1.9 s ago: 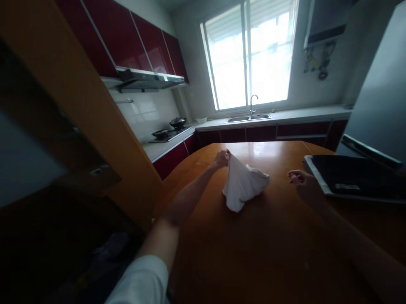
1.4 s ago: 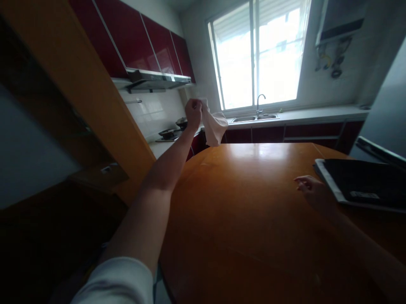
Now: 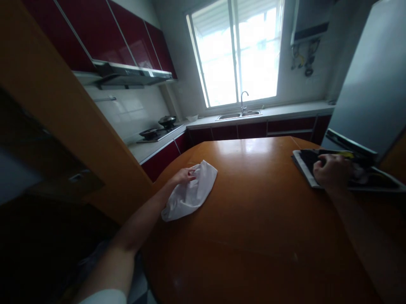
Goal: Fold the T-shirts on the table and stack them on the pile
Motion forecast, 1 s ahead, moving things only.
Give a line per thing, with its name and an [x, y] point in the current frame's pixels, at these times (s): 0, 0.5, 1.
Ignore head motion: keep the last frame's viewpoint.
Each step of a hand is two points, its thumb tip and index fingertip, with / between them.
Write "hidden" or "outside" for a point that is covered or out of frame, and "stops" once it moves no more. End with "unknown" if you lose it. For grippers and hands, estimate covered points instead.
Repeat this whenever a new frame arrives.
white T-shirt: [192, 193] [188, 181] [202, 183]
left hand: [197, 176]/[195, 172] [194, 157]/[192, 158] [209, 185]/[205, 178]
right hand: [319, 161]/[320, 158] [303, 162]/[302, 158] [274, 176]/[271, 175]

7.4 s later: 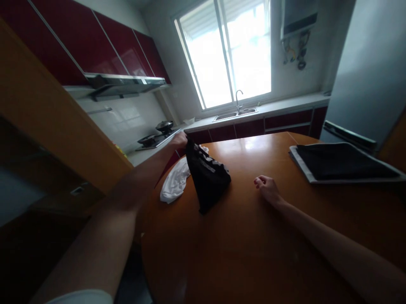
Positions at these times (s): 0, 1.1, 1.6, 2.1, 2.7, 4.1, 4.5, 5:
black printed T-shirt: [207, 176] [187, 168] [182, 176] [181, 195] [185, 190] [187, 151] stops
plain black garment: [343, 161] [343, 161] [343, 161] [343, 161] [339, 160] [242, 198] stops
left hand: [193, 135]/[192, 138] [191, 175]/[187, 170] [186, 185]/[188, 184] [182, 174]/[177, 171] [188, 185]/[188, 174] [237, 188]/[235, 175] [234, 187]/[234, 182] [232, 191]/[232, 186]
right hand: [256, 179]/[255, 183] [318, 160]/[324, 156] [318, 166]/[324, 165] [319, 166]/[325, 166] [319, 165]/[324, 165] [256, 181]/[254, 185] [281, 164]/[279, 169] [281, 165]/[278, 170]

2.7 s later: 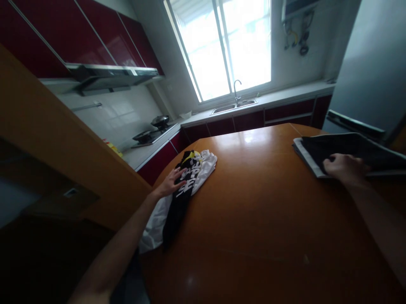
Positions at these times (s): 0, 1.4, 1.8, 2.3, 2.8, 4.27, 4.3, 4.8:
black printed T-shirt: [183, 187] [184, 147] stops
plain black garment: [349, 153] [245, 198] [243, 196] [244, 196] [218, 157] [186, 167] stops
left hand: [186, 182]/[186, 170] [238, 185]/[236, 171] [236, 184]/[235, 178] [234, 187]/[233, 183] [197, 121]/[200, 120] [179, 185]/[178, 179] [181, 185]/[180, 178] [188, 175]/[187, 169]
right hand: [326, 159]/[331, 158] [261, 178]/[258, 182] [287, 159]/[283, 164] [286, 160]/[283, 165] [288, 159]/[285, 163] [280, 167]/[279, 172] stops

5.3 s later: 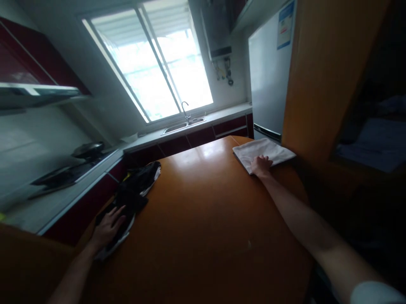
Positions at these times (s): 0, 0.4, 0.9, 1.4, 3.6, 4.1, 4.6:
white garment: [263, 154] [263, 152] [206, 220] [205, 217] [90, 181] [92, 221] [101, 217]
left hand: [123, 212]/[125, 204] [168, 206]/[170, 200] [168, 207]/[171, 202] [185, 221]/[189, 208] [65, 171]/[68, 172] [143, 214]/[136, 207] unknown
right hand: [253, 160]/[253, 160] [239, 157]/[237, 159] [211, 195]/[212, 196] [195, 251]/[191, 256] [225, 174]/[223, 174] [244, 165]/[248, 161] [249, 158]/[248, 156]

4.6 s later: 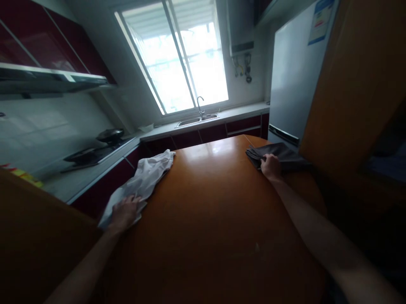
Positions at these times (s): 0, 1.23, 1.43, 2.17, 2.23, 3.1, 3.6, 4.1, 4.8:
gray garment: [279, 158] [218, 227] [217, 228] [180, 193] [176, 184] [194, 221] [158, 135] [153, 153] [148, 178]
right hand: [262, 159]/[262, 157] [239, 195]/[233, 194] [239, 196]/[233, 193] [214, 197]/[209, 189] [214, 191]/[210, 182] [211, 191]/[213, 199] [223, 185]/[224, 187] [219, 196]/[220, 198] [217, 187]/[219, 176]

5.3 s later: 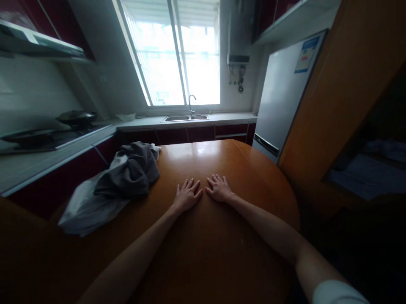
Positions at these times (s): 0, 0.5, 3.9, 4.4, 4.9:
gray garment: [130, 171] [130, 171] hidden [195, 186] [195, 222]

